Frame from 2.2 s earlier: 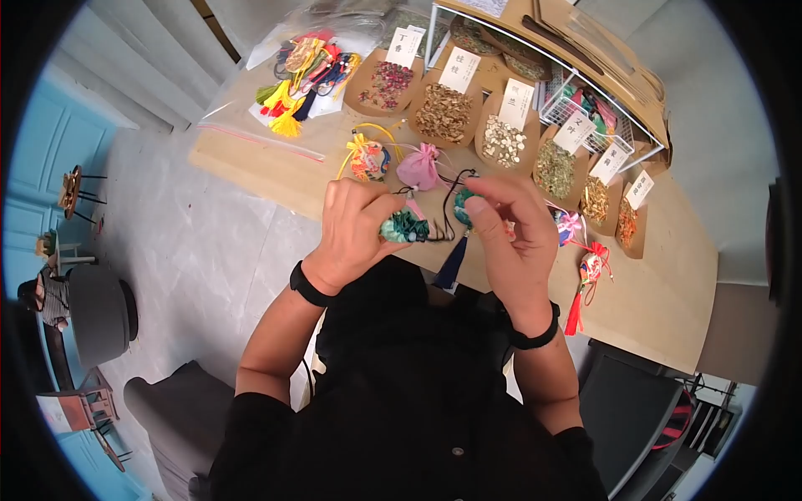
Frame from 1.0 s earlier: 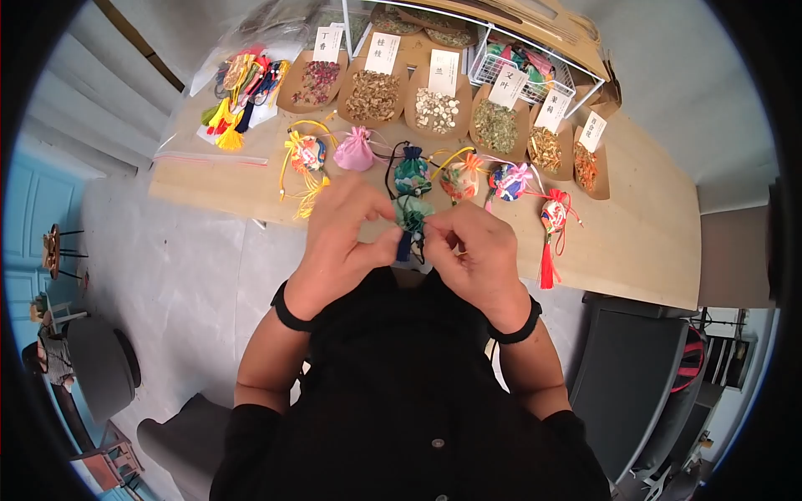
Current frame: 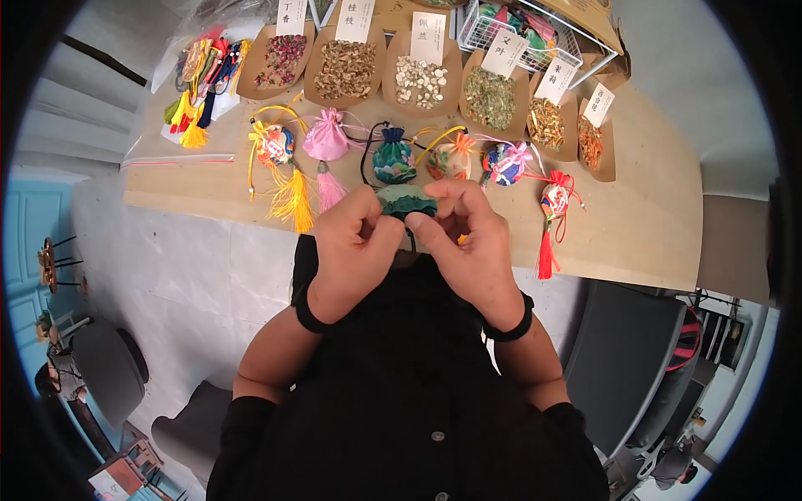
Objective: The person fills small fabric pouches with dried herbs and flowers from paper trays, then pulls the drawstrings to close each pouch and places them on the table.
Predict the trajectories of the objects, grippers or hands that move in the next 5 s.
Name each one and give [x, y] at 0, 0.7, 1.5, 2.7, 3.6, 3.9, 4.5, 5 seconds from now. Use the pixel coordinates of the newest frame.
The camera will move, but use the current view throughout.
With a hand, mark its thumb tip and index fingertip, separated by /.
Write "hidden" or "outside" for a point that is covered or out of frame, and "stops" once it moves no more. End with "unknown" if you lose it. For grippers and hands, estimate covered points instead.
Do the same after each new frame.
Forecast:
light green drawstring pouch with teal rim: [406, 203] [381, 213] [388, 219] [393, 233] [381, 220] [375, 216] [296, 172] [274, 174]
left hand: [388, 217]/[370, 231] [365, 223]/[349, 239] [394, 249]/[381, 257] [361, 227]/[355, 230] [367, 212]/[359, 213] [378, 243]/[370, 193] [336, 186]/[347, 157] [303, 204]/[315, 155]
right hand: [416, 219]/[430, 200] [410, 225]/[422, 202] [414, 232]/[412, 208] [416, 231]/[412, 224] [394, 256]/[384, 241] [406, 245]/[395, 230] [297, 199]/[295, 164] [307, 192]/[282, 167]

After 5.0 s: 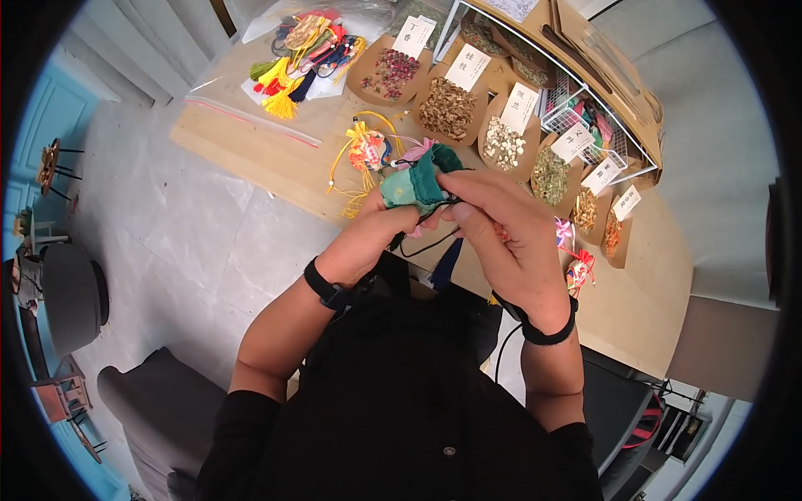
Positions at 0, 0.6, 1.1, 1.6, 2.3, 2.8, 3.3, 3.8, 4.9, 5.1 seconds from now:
light green drawstring pouch with teal rim: [415, 183] [423, 187] [427, 197] [420, 161] [376, 54] [388, 61] stops
left hand: [419, 218]/[440, 180] [424, 226]/[444, 191] [419, 229]/[434, 217] [406, 188]/[417, 193] [361, 57]/[352, 63] [386, 40]/[372, 44] [391, 34]/[373, 43] [399, 36]/[379, 42] [390, 43]/[366, 51] [393, 39]/[370, 46]
right hand: [463, 213]/[450, 183] [450, 207]/[447, 187] [459, 218]/[462, 202] [463, 167]/[465, 158] [396, 51]/[397, 59] [400, 55]/[401, 64] stops

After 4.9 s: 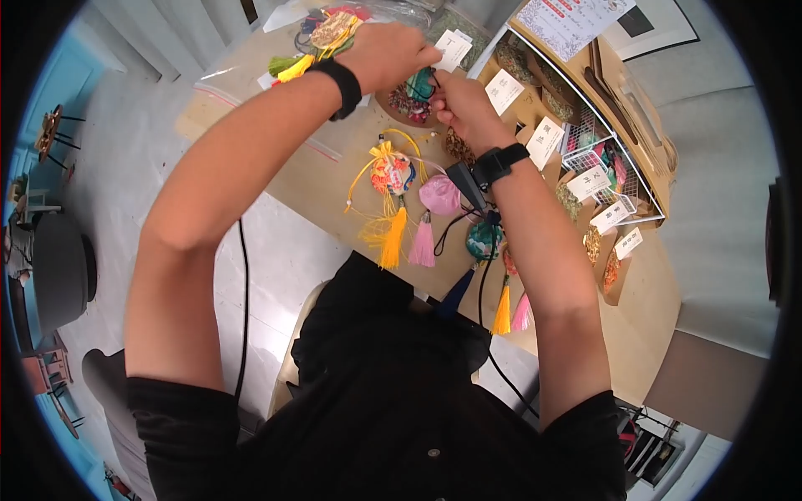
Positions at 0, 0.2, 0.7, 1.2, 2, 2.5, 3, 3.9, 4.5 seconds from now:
light green drawstring pouch with teal rim: [421, 81] [424, 80] [423, 79] [416, 81] [400, 74] [377, 103] [342, 148] [337, 181] [385, 132]
left hand: [431, 62]/[402, 65] [434, 57]/[407, 60] [433, 49]/[411, 55] [422, 57]/[399, 62] [381, 78]/[377, 90] [370, 112]/[371, 94] [338, 154]/[322, 134] [355, 177]/[339, 151] [377, 136]/[374, 116]
right hand: [429, 78]/[427, 88] [433, 75]/[430, 85] [433, 71]/[429, 81] [430, 75]/[430, 85] [429, 74]/[425, 82] [410, 114]/[416, 103] [384, 185]/[386, 163] [365, 229]/[362, 210] [411, 152]/[409, 158]

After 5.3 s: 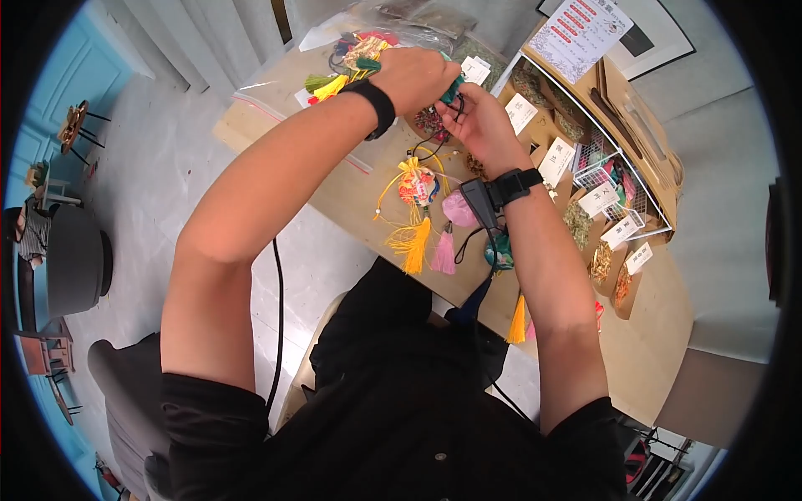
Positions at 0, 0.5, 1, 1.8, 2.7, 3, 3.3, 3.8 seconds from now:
light green drawstring pouch with teal rim: [450, 83] [457, 84] [460, 79] [458, 80] [449, 94] [448, 99] [446, 83] [394, 122]
left hand: [440, 81]/[433, 77] [462, 55]/[448, 60] [464, 55]/[451, 58] [461, 49]/[440, 54] [458, 68]/[438, 65] [450, 66]/[428, 66] [430, 67]/[419, 81] [366, 128]/[378, 129]
right hand: [457, 83]/[448, 88] [472, 81]/[458, 89] [476, 75]/[459, 82] [475, 88]/[457, 98] [459, 102]/[461, 110] [459, 103]/[461, 111] [466, 97]/[468, 106] [458, 125]/[467, 122]

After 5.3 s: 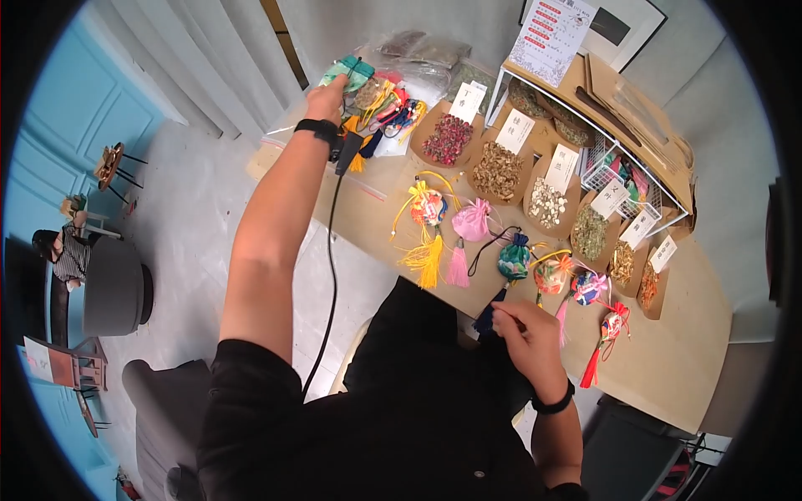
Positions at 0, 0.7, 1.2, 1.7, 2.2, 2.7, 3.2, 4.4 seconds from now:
light green drawstring pouch with teal rim: [347, 75] [366, 91] hidden hidden hidden hidden hidden hidden
left hand: [346, 74]/[342, 89] [372, 103]/[343, 104] [381, 81]/[363, 83] [381, 86]/[364, 85] [445, 228]/[453, 196] [422, 222]/[441, 193] [447, 266]/[464, 241] [410, 249]/[410, 249]
right hand: [501, 316]/[499, 308] [552, 322]/[551, 321] [552, 321]/[551, 318] [550, 322]/[550, 319] [560, 328]/[561, 324] [613, 328]/[630, 320] [627, 348]/[633, 343] [573, 404]/[574, 398]

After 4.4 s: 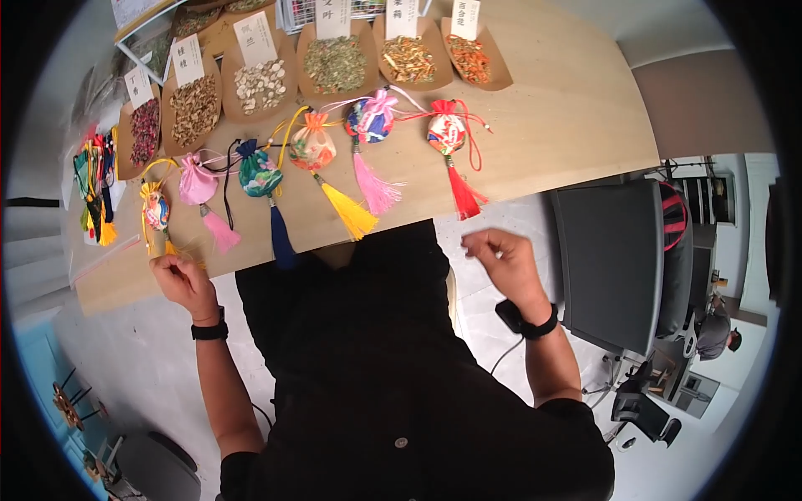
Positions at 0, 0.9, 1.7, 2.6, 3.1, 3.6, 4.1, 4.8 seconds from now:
red and white pouch with red tassel: [446, 130] [449, 135] [429, 155] [459, 171] [453, 161] [450, 152] [474, 143] [494, 60]
left hand: [179, 259]/[179, 259] [294, 222]/[284, 215] [413, 168]/[404, 167] [443, 171]/[425, 177] [435, 162]/[426, 152] [435, 132]/[432, 129] [475, 128]/[457, 130] [493, 85]/[480, 100]
right hand: [471, 246]/[469, 238] [436, 135]/[464, 110] [463, 164]/[479, 137] [491, 169]/[494, 175] [492, 164]/[495, 168] [495, 173]/[503, 156] [487, 164]/[490, 147] [522, 56]/[517, 60]

